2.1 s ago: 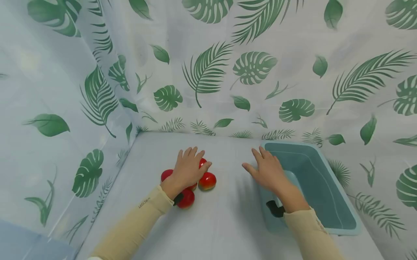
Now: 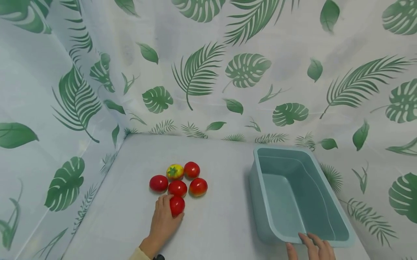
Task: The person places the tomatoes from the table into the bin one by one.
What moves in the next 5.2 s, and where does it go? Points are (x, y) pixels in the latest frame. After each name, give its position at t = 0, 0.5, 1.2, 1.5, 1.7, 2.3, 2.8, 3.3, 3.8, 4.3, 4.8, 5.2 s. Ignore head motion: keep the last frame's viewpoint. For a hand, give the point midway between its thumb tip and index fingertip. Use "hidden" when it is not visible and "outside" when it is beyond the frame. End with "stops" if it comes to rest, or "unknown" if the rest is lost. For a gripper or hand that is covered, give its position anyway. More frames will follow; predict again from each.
red tomato: (176, 206) (179, 188) (213, 168) (228, 169) (241, 171) (263, 181) (260, 188) (252, 202) stops
light blue plastic bin: (297, 194) (297, 194) (290, 192) (283, 190) (281, 190) stops
left hand: (186, 204) (189, 187) (222, 167) (238, 167) (249, 169) (270, 180) (268, 181) (258, 176) (226, 181) (211, 186) stops
right hand: (302, 238) (302, 237) (291, 237) (283, 234) (280, 233) stops

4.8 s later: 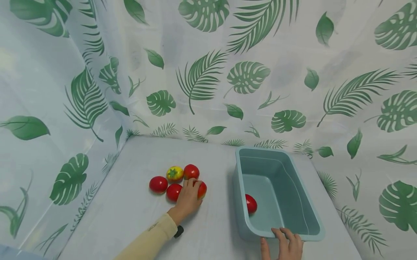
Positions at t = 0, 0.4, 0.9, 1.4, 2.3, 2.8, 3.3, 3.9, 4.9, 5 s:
red tomato with yellow top: (199, 189) (199, 189) (202, 187) (212, 172) (232, 170) (252, 177) (271, 201) (255, 216) stops
left hand: (209, 191) (208, 190) (211, 186) (219, 172) (239, 169) (260, 177) (278, 201) (278, 201) (244, 186) (238, 186)

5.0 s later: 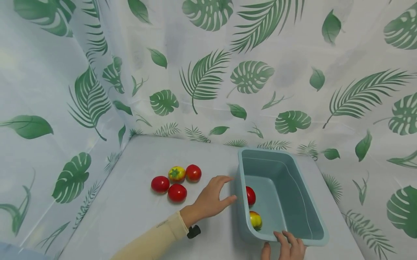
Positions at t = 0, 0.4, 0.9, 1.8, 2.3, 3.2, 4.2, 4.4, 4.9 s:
red tomato: (177, 193) (177, 193) (179, 192) (179, 194) (183, 190) (223, 172) (282, 196) (286, 200) (291, 202)
left hand: (240, 187) (209, 187) (190, 189) (191, 193) (194, 188) (231, 170) (291, 190) (293, 195) (297, 197)

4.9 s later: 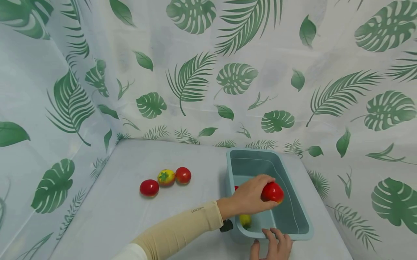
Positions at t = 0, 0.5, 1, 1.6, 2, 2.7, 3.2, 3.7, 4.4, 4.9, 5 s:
red tomato: (272, 193) (250, 192) stops
red tomato: (182, 176) (182, 176) (182, 176) (182, 176) (183, 175) (184, 175) (189, 171) (195, 165) (212, 161) (230, 171) (235, 173)
left hand: (282, 192) (271, 189) (241, 172) (211, 169) (200, 170) (194, 174) (198, 169) (203, 163) (221, 161) (239, 170) (244, 172)

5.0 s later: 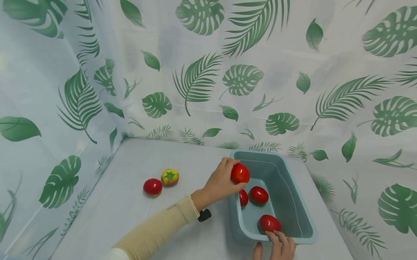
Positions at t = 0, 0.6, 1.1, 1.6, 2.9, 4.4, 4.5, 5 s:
red tomato: (240, 174) (258, 192) (262, 196) (252, 226) stops
red tomato: (152, 187) (152, 187) (152, 187) (152, 187) (152, 187) (155, 185) (155, 185) (157, 177)
left hand: (249, 173) (268, 192) (272, 194) (268, 193) (196, 178) (166, 183) (166, 183) (168, 175)

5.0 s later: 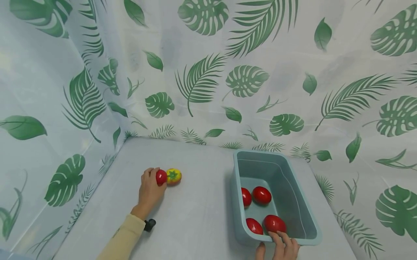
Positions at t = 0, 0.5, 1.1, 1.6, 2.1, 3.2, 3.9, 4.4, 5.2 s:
red tomato: (160, 177) (177, 172) (214, 168) (237, 175) (263, 192) (254, 207) stops
left hand: (170, 175) (186, 169) (222, 165) (248, 172) (272, 191) (271, 194) (210, 167) (189, 168) (183, 176)

